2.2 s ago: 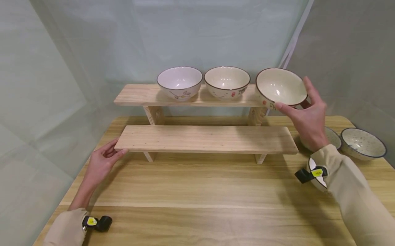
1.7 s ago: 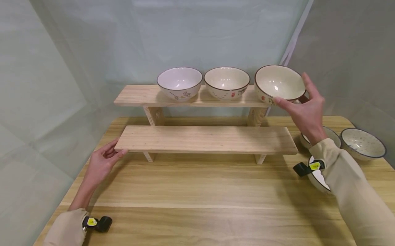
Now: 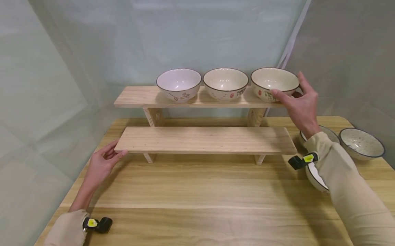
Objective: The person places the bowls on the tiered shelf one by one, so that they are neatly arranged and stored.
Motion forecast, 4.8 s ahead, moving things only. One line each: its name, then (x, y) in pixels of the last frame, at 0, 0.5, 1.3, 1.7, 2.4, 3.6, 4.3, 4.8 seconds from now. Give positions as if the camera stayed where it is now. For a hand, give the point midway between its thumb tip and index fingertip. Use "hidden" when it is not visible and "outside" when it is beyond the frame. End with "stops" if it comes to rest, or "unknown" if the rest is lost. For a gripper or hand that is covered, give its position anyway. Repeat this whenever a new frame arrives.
right hand: (282, 80) (282, 79) (287, 83) (294, 89) (299, 111) (325, 145) (340, 157) (343, 161)

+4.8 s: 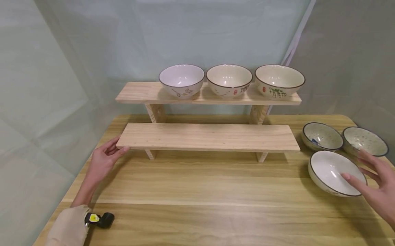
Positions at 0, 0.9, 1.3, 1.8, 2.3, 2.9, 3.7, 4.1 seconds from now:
right hand: (347, 160) (344, 173) (343, 175) (342, 176) (341, 176) (341, 175) (345, 174) (346, 172)

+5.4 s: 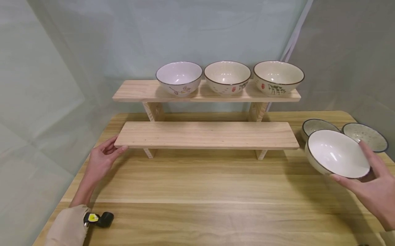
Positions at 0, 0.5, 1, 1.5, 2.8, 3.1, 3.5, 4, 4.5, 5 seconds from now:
white bowl with dark rim: (337, 154) (330, 148) (321, 145) (311, 143) (276, 138) (269, 138) (261, 138) (250, 138) (240, 137) (228, 136)
right hand: (343, 158) (336, 154) (327, 151) (315, 148) (279, 142) (272, 141) (263, 142) (254, 141) (242, 140) (230, 139)

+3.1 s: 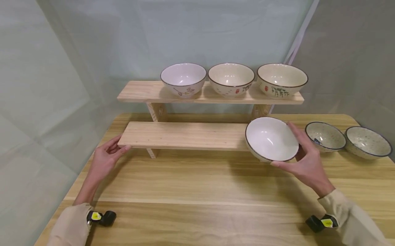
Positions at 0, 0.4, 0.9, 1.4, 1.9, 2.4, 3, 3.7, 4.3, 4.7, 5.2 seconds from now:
white bowl with dark rim: (272, 140) (263, 140) (253, 139) (242, 139) (231, 138) (222, 138) (211, 138) (200, 136) (192, 134) (188, 133) (186, 132)
right hand: (274, 143) (266, 144) (256, 143) (245, 141) (233, 140) (222, 140) (212, 138) (201, 135) (193, 134) (190, 134) (186, 133)

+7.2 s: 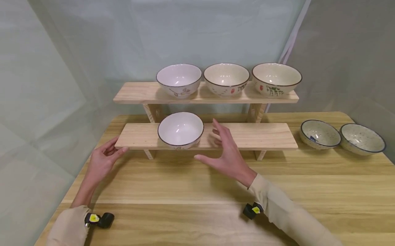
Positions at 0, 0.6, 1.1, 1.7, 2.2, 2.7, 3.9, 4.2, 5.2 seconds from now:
right hand: (198, 138) (210, 145) (229, 151) (252, 154) (270, 153) (288, 150) (319, 145) (323, 144) (327, 142)

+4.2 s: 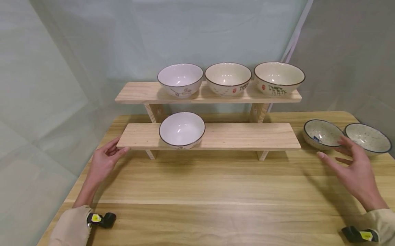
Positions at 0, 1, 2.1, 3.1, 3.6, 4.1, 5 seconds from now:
right hand: (326, 145) (331, 142) (327, 140) (320, 135) (320, 134) (320, 134) (323, 138)

